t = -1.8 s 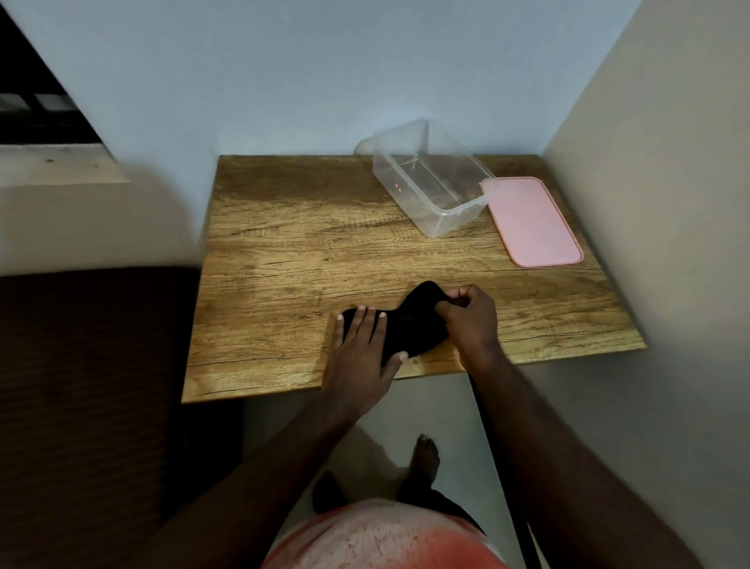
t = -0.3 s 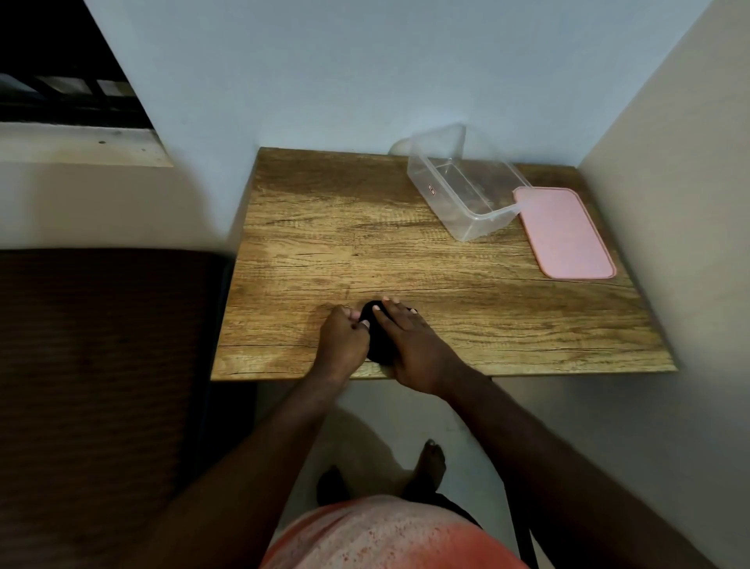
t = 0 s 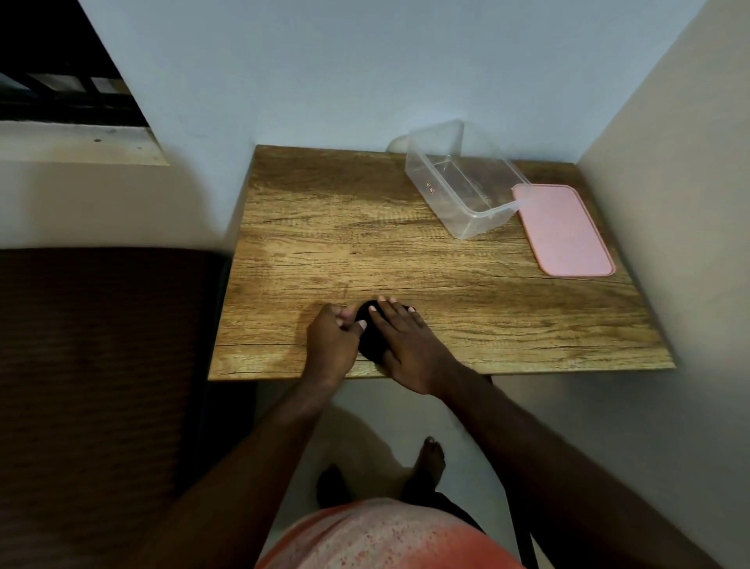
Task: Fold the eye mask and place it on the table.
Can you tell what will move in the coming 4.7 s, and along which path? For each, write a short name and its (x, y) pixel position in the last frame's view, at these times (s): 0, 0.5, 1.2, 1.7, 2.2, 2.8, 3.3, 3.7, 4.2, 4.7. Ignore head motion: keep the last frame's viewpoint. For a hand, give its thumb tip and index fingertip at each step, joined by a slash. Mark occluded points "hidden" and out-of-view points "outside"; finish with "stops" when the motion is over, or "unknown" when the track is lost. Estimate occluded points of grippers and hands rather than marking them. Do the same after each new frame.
black eye mask: (383, 331) (380, 329) (383, 330) (389, 331) (386, 330) (387, 331) (379, 335) (383, 331) (390, 332) (383, 305)
left hand: (363, 321)/(353, 313) (356, 323)/(352, 307) (361, 326)/(359, 297) (375, 327)/(372, 296) (375, 327)/(371, 295) (374, 327)/(373, 294) (373, 326)/(373, 293) (373, 328)/(373, 295) (378, 324)/(377, 288) (367, 303)/(363, 290)
right hand: (381, 349)/(375, 304) (373, 346)/(376, 307) (378, 344)/(402, 299) (379, 355)/(408, 303) (374, 361)/(400, 312) (371, 358)/(405, 304) (352, 368)/(385, 304) (363, 362)/(397, 301) (400, 324)/(400, 301) (396, 298)/(395, 288)

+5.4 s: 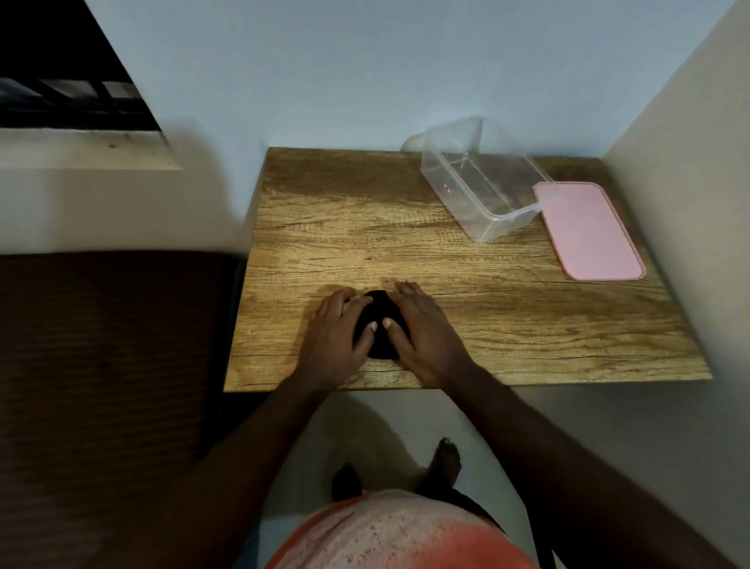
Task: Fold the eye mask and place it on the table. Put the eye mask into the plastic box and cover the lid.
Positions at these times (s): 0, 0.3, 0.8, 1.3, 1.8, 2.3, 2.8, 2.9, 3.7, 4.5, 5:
clear plastic box: (483, 182) (483, 182) (483, 182) (483, 182) (483, 182) (491, 169) (446, 203) (439, 209) (428, 225) stops
left hand: (370, 323)/(365, 300) (370, 332)/(365, 297) (370, 332)/(364, 299) (373, 327)/(364, 295) (422, 250)/(421, 211) (433, 227)/(447, 183) (397, 231)/(405, 218) (395, 232)/(397, 235) (395, 263)/(403, 250) (380, 314)/(373, 301) (388, 316)/(374, 309)
right hand: (387, 319)/(391, 290) (387, 334)/(399, 295) (400, 333)/(411, 294) (406, 334)/(412, 302) (460, 241)/(480, 207) (473, 208)/(474, 201) (482, 248)/(470, 236) (485, 255)/(468, 243) (477, 267)/(466, 246) (400, 336)/(394, 308) (413, 329)/(422, 303)

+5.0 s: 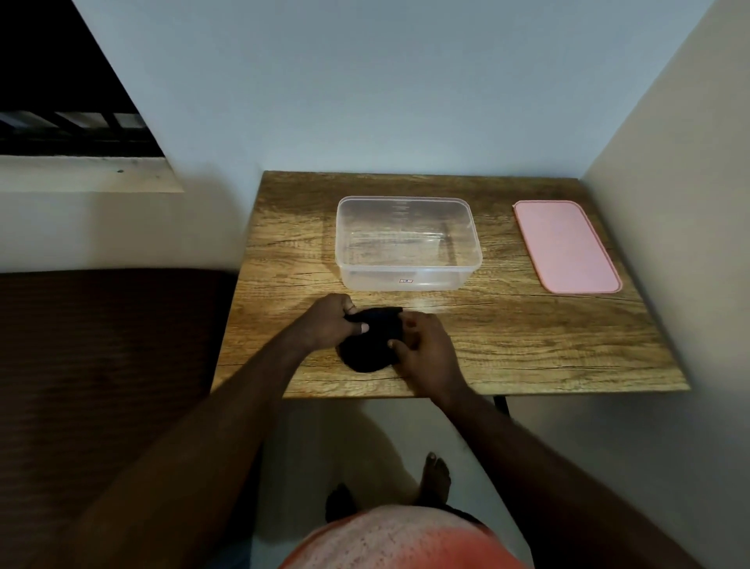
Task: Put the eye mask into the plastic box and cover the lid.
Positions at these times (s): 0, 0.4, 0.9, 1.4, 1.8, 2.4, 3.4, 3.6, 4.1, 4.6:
black eye mask: (370, 339) (389, 286) (386, 234) (375, 242) (376, 250) (366, 255) stops
left hand: (368, 327)/(354, 320) (375, 286)/(368, 287) (364, 246)/(366, 221) (337, 237)/(326, 224) (339, 236)/(333, 222) (341, 239)/(337, 221) (334, 234)/(327, 225) (339, 220)/(334, 208) (430, 236)/(432, 240) (554, 281)/(551, 275)
right hand: (391, 339)/(401, 315) (398, 292)/(399, 283) (396, 244)/(418, 190) (386, 243)/(377, 220) (373, 258)/(375, 225) (364, 266)/(365, 240) (373, 263)/(370, 242) (383, 239)/(383, 232) (463, 244)/(468, 262) (585, 301)/(594, 296)

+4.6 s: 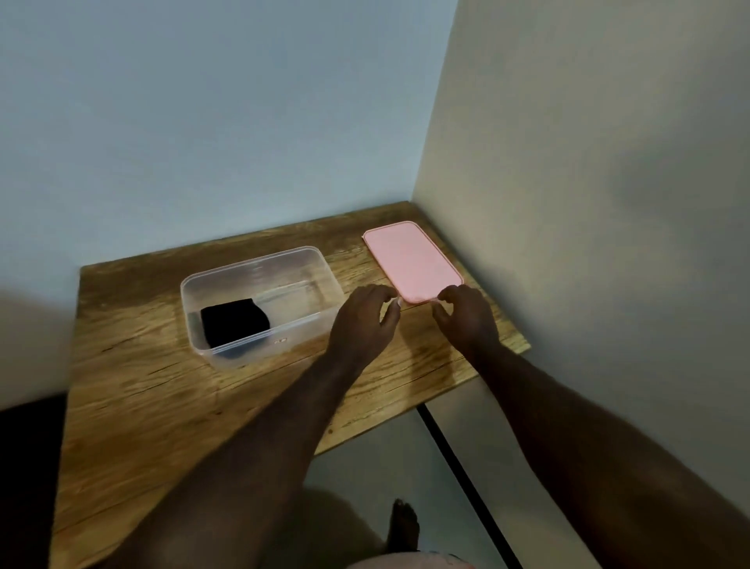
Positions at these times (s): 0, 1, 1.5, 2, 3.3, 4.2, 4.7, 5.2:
pink plastic lid: (411, 260) (416, 258) (414, 285) (421, 290) (314, 214) (253, 265) (262, 289) (265, 296)
left hand: (398, 301)/(396, 295) (403, 312)/(399, 305) (395, 318)/(396, 315) (398, 321)/(399, 317) (305, 276)/(267, 225) (179, 294)/(161, 284) (183, 307)/(181, 307) (185, 310)/(184, 309)
right hand: (433, 305)/(440, 299) (416, 300)/(415, 297) (419, 306)/(423, 311) (457, 303)/(456, 308) (337, 226)/(340, 207) (333, 261)/(331, 262) (336, 280)/(337, 279) (338, 288)/(340, 285)

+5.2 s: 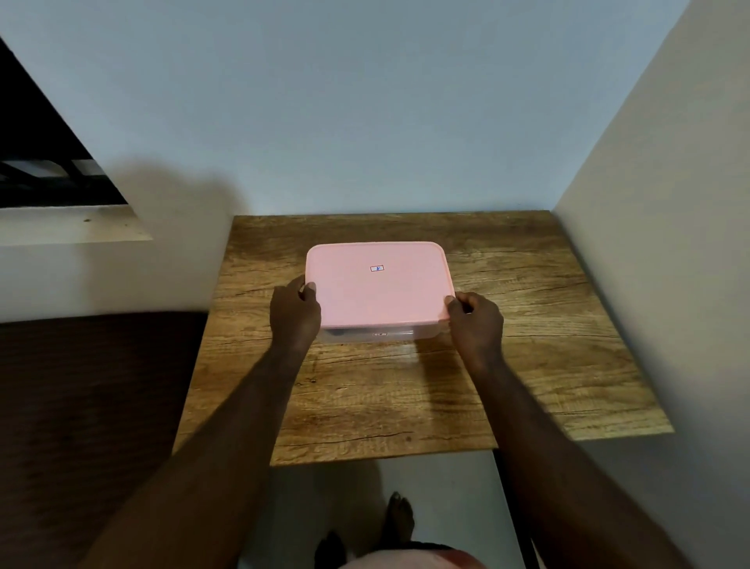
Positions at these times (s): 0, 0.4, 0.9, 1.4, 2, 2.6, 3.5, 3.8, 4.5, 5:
clear plastic box: (380, 305) (380, 303) (393, 293) (385, 292) (362, 285) (353, 282) (372, 301) (372, 299) (352, 296) (362, 294)
pink plastic lid: (379, 284) (379, 281) (392, 274) (385, 273) (364, 267) (356, 266) (374, 283) (374, 283) (355, 274) (364, 278)
left hand: (309, 281)/(307, 278) (308, 284)/(301, 285) (360, 318)/(355, 329) (359, 316)/(350, 325) (363, 319)/(358, 331) (366, 315)/(365, 335) (334, 323)/(335, 337) (340, 323)/(347, 345) (312, 311)/(307, 325) (347, 331)/(345, 352)
right hand: (454, 296)/(455, 293) (452, 290)/(456, 285) (382, 325)/(369, 350) (381, 323)/(381, 348) (402, 302)/(391, 331) (376, 314)/(366, 341) (382, 312)/(367, 339) (350, 325)/(340, 355) (387, 314)/(397, 335) (352, 328)/(335, 362)

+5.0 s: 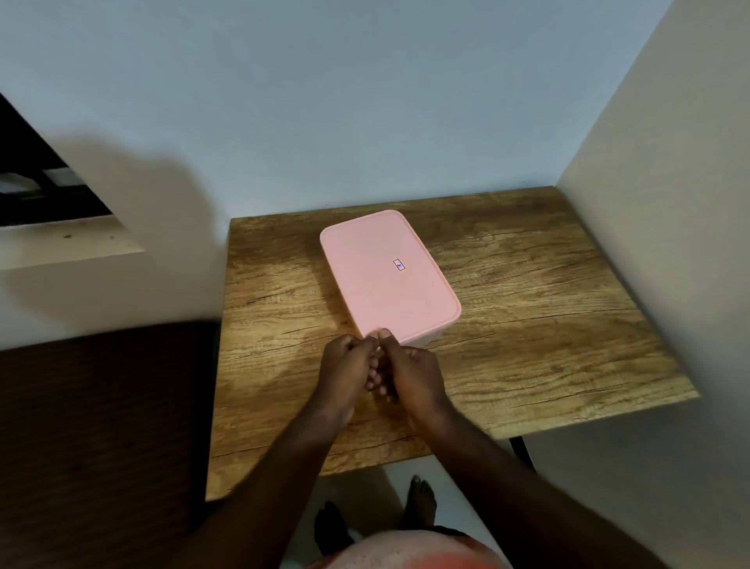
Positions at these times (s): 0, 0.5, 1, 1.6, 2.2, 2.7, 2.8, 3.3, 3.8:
clear plastic box: (389, 293) (387, 291) (373, 293) (357, 286) (350, 274) (324, 239) (321, 234) (317, 222) (317, 222)
pink plastic lid: (389, 276) (387, 274) (373, 273) (356, 266) (347, 254) (320, 220) (317, 216) (313, 204) (313, 204)
left hand: (376, 333)/(377, 354) (378, 330)/(381, 352) (292, 306)/(262, 309) (310, 287)/(278, 257) (333, 303)/(323, 252) (299, 268)/(297, 219) (295, 263)/(295, 214) (290, 250)/(289, 201) (286, 249)/(290, 201)
right hand: (384, 330)/(369, 367) (387, 331)/(372, 358) (439, 301)/(443, 319) (409, 266)/(433, 244) (367, 300)/(371, 240) (351, 264)/(340, 206) (350, 259)/(337, 202) (342, 244)/(331, 191) (342, 247)/(332, 191)

